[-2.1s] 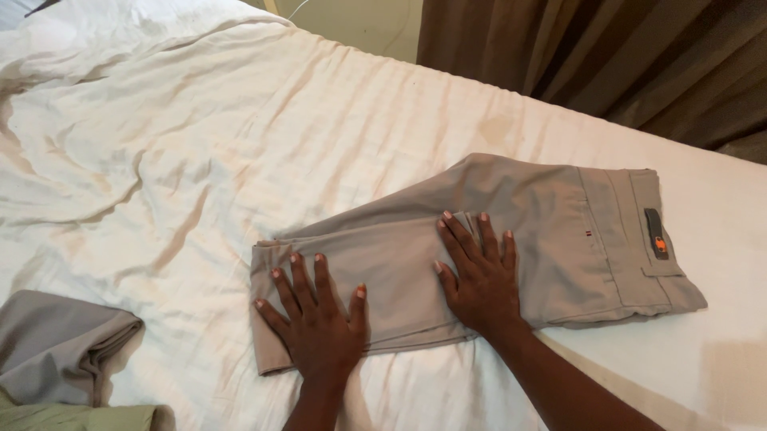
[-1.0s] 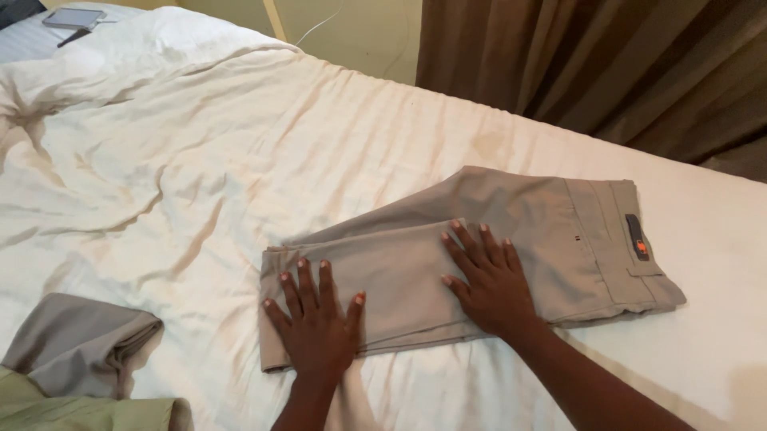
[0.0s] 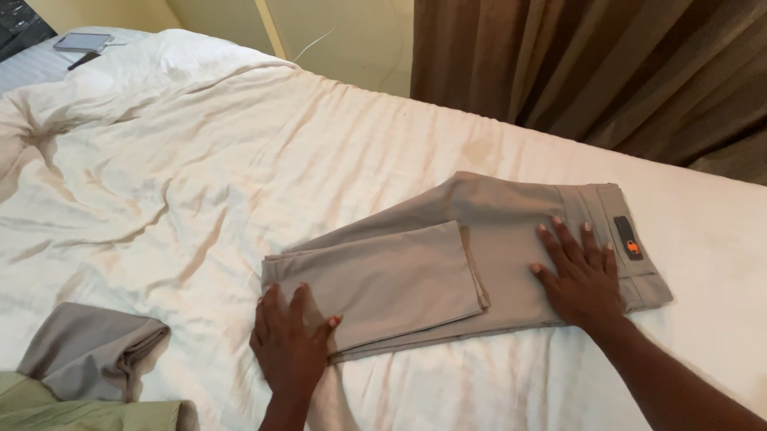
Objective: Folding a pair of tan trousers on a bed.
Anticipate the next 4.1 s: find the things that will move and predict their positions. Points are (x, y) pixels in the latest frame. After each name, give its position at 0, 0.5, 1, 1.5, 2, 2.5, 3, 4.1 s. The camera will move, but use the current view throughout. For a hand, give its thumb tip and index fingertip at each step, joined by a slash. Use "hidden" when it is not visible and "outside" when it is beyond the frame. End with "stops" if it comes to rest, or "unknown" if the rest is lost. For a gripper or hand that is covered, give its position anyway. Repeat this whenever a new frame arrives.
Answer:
tan trousers: (467, 266) (467, 273) (455, 280) (437, 290) (433, 294) (437, 290) (437, 294) (436, 280)
left hand: (338, 319)/(301, 288) (308, 309)/(261, 305) (283, 326)/(260, 339) (253, 344)/(232, 352) (237, 353)/(230, 367) (235, 341)/(231, 363) (242, 335)/(230, 357) (235, 289)/(216, 293)
right hand: (534, 267)/(545, 226) (532, 273)/(546, 233) (513, 295)/(525, 258) (457, 309)/(460, 269) (383, 326)/(393, 274) (362, 344)/(336, 299) (342, 351)/(340, 301) (326, 307)/(334, 260)

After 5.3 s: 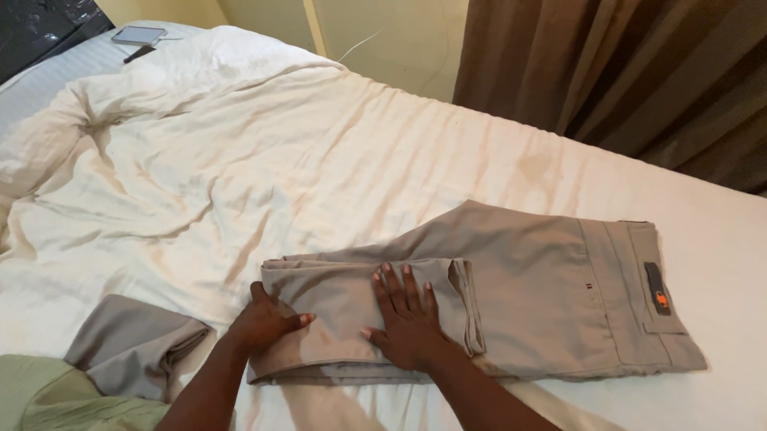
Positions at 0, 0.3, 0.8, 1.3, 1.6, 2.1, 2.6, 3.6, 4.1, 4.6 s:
tan trousers: (479, 302) (480, 301) (481, 298) (481, 298) (481, 298) (482, 298) (477, 302) (505, 304) (511, 305) (525, 304)
left hand: (311, 315)/(263, 290) (312, 311)/(272, 287) (290, 283)/(267, 291) (283, 279)/(267, 290) unknown
right hand: (365, 331)/(378, 275) (364, 330)/(379, 273) (366, 330)/(378, 273) (366, 329)/(379, 272) (366, 328)/(379, 273) (367, 328)/(380, 271) (372, 339)/(378, 278) (395, 295)/(397, 295) (409, 232)/(419, 257) (454, 246)/(444, 251)

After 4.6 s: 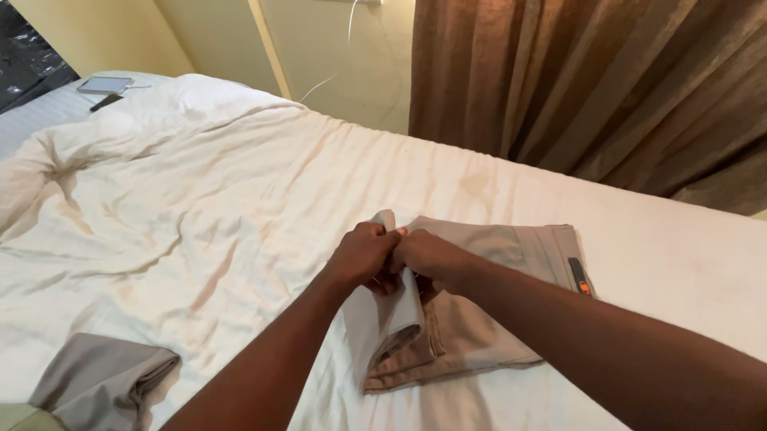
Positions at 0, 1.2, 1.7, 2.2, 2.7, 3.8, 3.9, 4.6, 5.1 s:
tan trousers: (455, 305) (474, 302) (478, 303) (482, 301) (484, 299) (495, 299) (497, 299) (499, 302) (502, 296)
left hand: (405, 227)/(393, 256) (419, 321)/(394, 259) (411, 329)/(383, 256) (397, 326)/(383, 260) (398, 329)/(384, 264) (401, 327)/(391, 259) (399, 321)/(393, 259) (398, 278)/(397, 234) (399, 243)/(403, 223)
right hand: (393, 262)/(388, 267) (495, 255)/(478, 247) (510, 263)/(499, 249) (522, 267)/(520, 259) (533, 267)/(544, 267) (565, 269)/(573, 266) (568, 272)/(577, 271) (568, 281)/(582, 284) (585, 282)/(593, 286)

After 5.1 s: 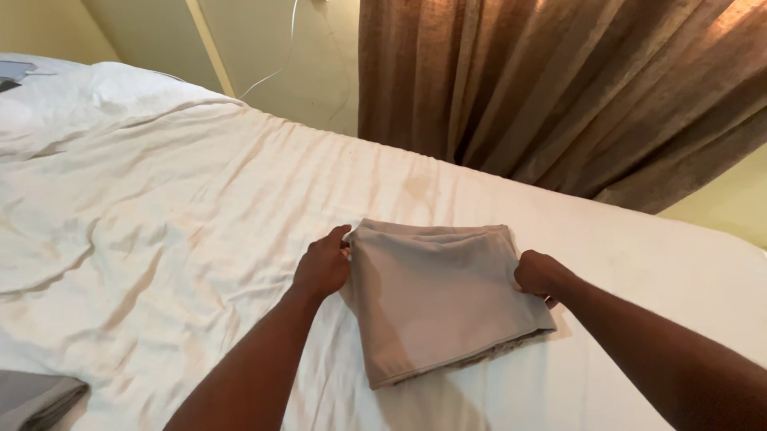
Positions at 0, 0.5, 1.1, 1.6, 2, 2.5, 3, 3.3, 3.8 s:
tan trousers: (446, 299) (447, 298) (442, 295) (437, 300) (438, 302) (437, 301) (398, 289) (365, 282) (358, 275)
left hand: (343, 249)/(349, 228) (342, 245)/(353, 228) (338, 227)/(343, 226) (342, 231)/(344, 232) (363, 238)/(327, 227) (352, 242)/(338, 223) (312, 233)/(290, 214) (281, 225)/(255, 210) (326, 241)/(310, 212)
right hand: (521, 283)/(528, 286) (527, 284)/(529, 291) (493, 294)/(518, 299) (493, 293)/(510, 294) (497, 287)/(505, 286) (490, 279)/(491, 272) (453, 267)/(449, 257) (422, 261)/(428, 255) (402, 238)/(386, 207)

